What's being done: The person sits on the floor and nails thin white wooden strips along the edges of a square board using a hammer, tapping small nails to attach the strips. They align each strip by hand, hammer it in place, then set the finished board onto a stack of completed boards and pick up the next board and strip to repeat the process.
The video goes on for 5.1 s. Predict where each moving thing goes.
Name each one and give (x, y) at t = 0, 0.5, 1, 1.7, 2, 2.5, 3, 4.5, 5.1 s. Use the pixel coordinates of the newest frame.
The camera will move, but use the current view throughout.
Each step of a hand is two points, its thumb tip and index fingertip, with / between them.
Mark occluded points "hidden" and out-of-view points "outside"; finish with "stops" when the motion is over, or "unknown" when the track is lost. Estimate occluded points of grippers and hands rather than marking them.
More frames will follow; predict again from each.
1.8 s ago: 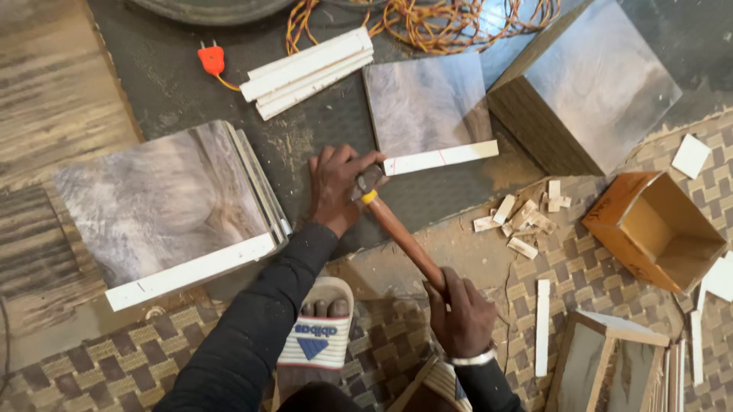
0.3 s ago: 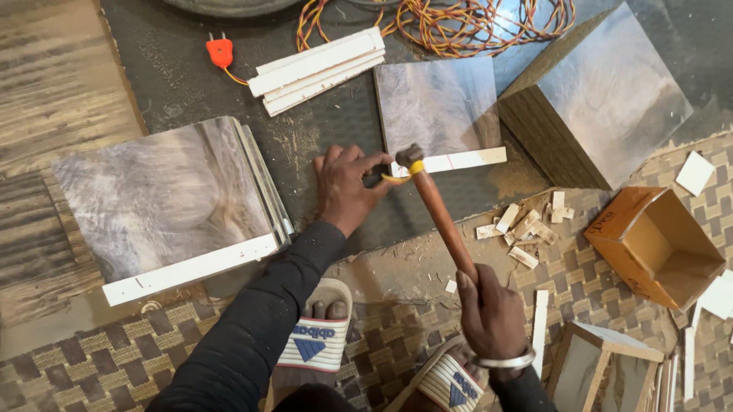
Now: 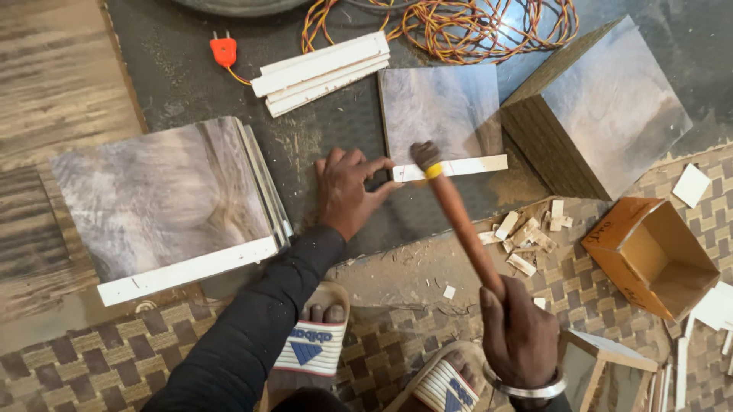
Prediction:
wooden-handled hammer: (462, 224) (443, 227) (443, 228) (458, 221) (467, 221) (462, 221) (442, 231) (463, 258) (434, 250)
square marble-patterned board: (442, 118) (442, 119) (443, 119) (443, 120) (442, 120) (442, 120) (445, 119) (442, 142) (444, 135)
thin white wooden strip: (450, 167) (451, 168) (451, 168) (453, 168) (453, 169) (452, 170) (451, 169) (452, 191) (453, 185)
left hand: (398, 188)/(390, 168) (399, 188)/(390, 164) (404, 186)/(394, 167) (405, 189)/(392, 169) (401, 190)/(394, 168) (402, 189)/(391, 172) (400, 188)/(387, 166) (400, 212)/(402, 189) (336, 221)/(320, 177)
right hand: (490, 290)/(492, 288) (474, 286)/(481, 293) (470, 278)/(478, 287) (478, 272)/(482, 294) (492, 279)/(490, 301) (478, 275)/(473, 296) (461, 277)/(462, 284) (462, 314)/(450, 320) (435, 283)/(442, 287)

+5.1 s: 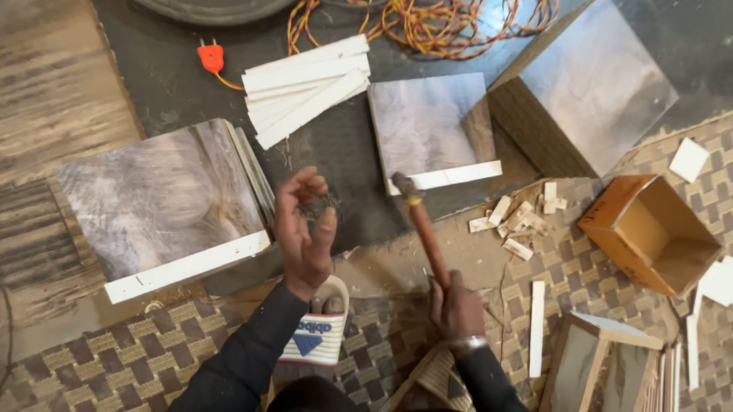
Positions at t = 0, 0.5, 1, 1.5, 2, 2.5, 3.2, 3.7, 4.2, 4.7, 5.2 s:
wooden-handled hammer: (426, 238) (465, 240) (431, 244) (558, 276) (442, 241) (476, 283) (489, 299) (483, 286) stops
square marble-patterned board: (433, 129) (433, 129) (433, 129) (433, 129) (433, 129) (428, 121) (447, 150) (436, 193) (457, 203) (470, 209) (318, 186)
thin white wooden strip: (444, 177) (444, 177) (444, 177) (444, 177) (444, 177) (444, 168) (473, 160) (459, 226) (453, 254) (452, 278) (325, 264)
left hand: (328, 215)/(312, 174) (389, 216)/(371, 161) (365, 204)/(338, 146) (359, 186)/(324, 128) (354, 188)/(335, 131) (401, 190)/(396, 167) (394, 173)/(385, 177) (409, 213)/(404, 197) (382, 235)/(379, 199) (380, 243)/(369, 201) (241, 259)/(223, 226)
right hand: (434, 273)/(443, 277) (478, 303)/(468, 310) (443, 293)/(449, 297) (531, 336)/(507, 323) (455, 294)/(457, 297) (476, 334)/(462, 349) (473, 340)/(464, 346) (533, 226)/(495, 203) (512, 268)/(521, 233) (518, 296)/(555, 251) (411, 257)/(418, 189)

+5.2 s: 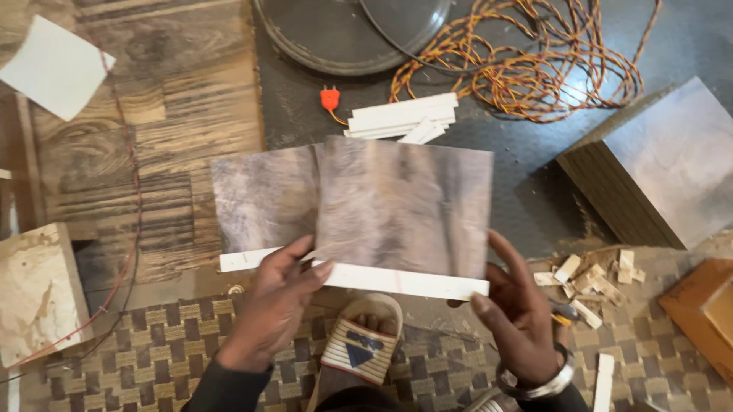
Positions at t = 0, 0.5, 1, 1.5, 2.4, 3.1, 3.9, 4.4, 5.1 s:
square marble-patterned board: (403, 215) (301, 224) (322, 257) (276, 209) (278, 205) (281, 203) stops
thin white wooden strip: (401, 282) (310, 269) hidden hidden hidden hidden hidden hidden hidden
square marble-patterned board: (678, 158) (678, 158) (678, 158) (678, 158) (678, 158) (678, 158) (678, 158) (678, 158) (642, 182)
left hand: (321, 267)/(308, 238) (223, 266)/(253, 264) (265, 252)/(269, 248) (217, 190)/(214, 192) (236, 212)/(171, 181) (249, 231)/(202, 196) (282, 196)/(249, 151) (536, 217)/(579, 146) (546, 180)/(528, 156)
right hand: (476, 297)/(491, 235) (402, 299)/(403, 234) (446, 207)/(438, 208) (411, 261)/(410, 232) (416, 285)/(413, 265) (363, 307)/(370, 230) (486, 327)/(512, 276) (572, 356)/(609, 338) (616, 263)/(635, 262)

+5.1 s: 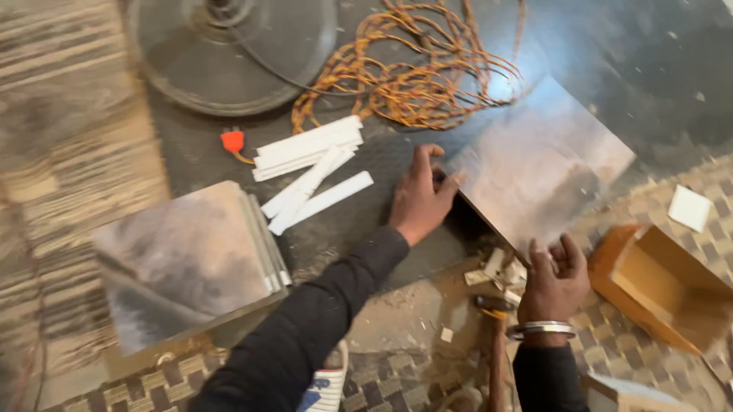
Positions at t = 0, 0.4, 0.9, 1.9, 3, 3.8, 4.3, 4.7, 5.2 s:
square marble-patterned board: (541, 167) (456, 225) (423, 219) (418, 213) (407, 214) stops
thin white wooden strip: (328, 198) (328, 198) (328, 198) (321, 200) (404, 239) stops
left hand: (459, 179)/(440, 159) (394, 255)/(384, 256) (355, 227)/(335, 203) (335, 192)/(326, 184) (373, 253)/(368, 233) (327, 269)/(328, 268) (404, 329)/(402, 331) (417, 331)/(422, 323) (426, 277)/(429, 278)
right hand: (537, 244)/(555, 239) (486, 277)/(489, 263) (442, 282)/(476, 238) (447, 265)/(474, 234) (450, 287)/(477, 249) (494, 381)/(511, 368) (429, 346)/(433, 324) (425, 334)/(424, 327) (493, 375)/(509, 360)

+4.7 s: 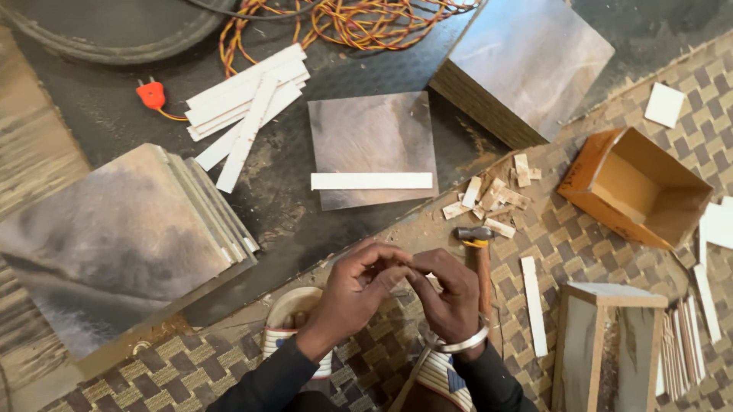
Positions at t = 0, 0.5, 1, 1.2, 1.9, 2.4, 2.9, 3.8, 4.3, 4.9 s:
wooden-handled hammer: (482, 284) (482, 284) (484, 295) (482, 301) (456, 244) (475, 241) (475, 237) (470, 240) (454, 282) (439, 279)
left hand: (400, 271)/(404, 262) (403, 215)/(406, 215) (418, 222)/(424, 208) (413, 209)/(414, 204) (413, 190)/(410, 185) (418, 192)/(412, 188) (417, 190)/(411, 189) (418, 191)/(411, 193) (370, 228)/(353, 196) (295, 219)/(289, 217)
right hand: (409, 272)/(407, 265) (480, 297)/(494, 281) (464, 330)/(474, 321) (467, 339)/(454, 332) (446, 297)/(448, 300) (463, 297)/(460, 304) (466, 299)/(467, 305) (465, 295)/(475, 298) (456, 333)/(457, 334) (447, 324)/(446, 330)

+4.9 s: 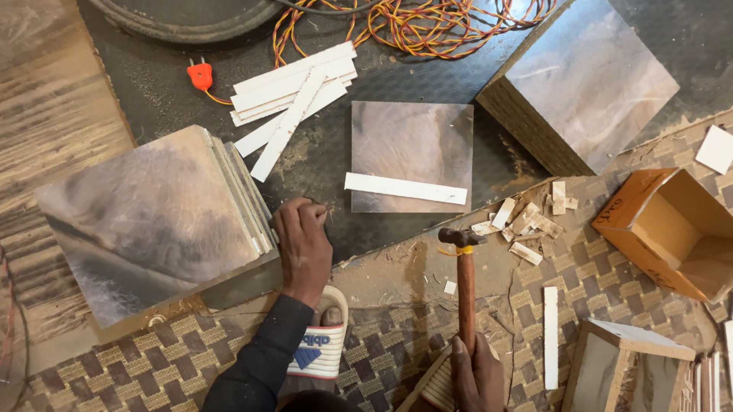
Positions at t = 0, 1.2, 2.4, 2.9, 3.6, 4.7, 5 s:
wooden-handled hammer: (466, 298) (467, 302) (463, 298) (448, 271) (471, 265) (445, 249) (434, 244)
thin white wooden strip: (405, 189) (405, 189) (405, 189) (405, 189) (424, 189) (426, 195) (428, 195)
left hand: (322, 213)/(316, 210) (332, 212)/(328, 208) (334, 220)/(331, 222) (350, 237)/(352, 232) (372, 191)/(372, 184) (380, 187)/(377, 184) (377, 183)/(376, 182)
right hand: (459, 339)/(456, 345) (455, 342)/(455, 346) (448, 347)/(452, 343) (444, 316)/(449, 306) (467, 311)/(467, 303) (438, 291)/(444, 295) (434, 292)/(440, 302)

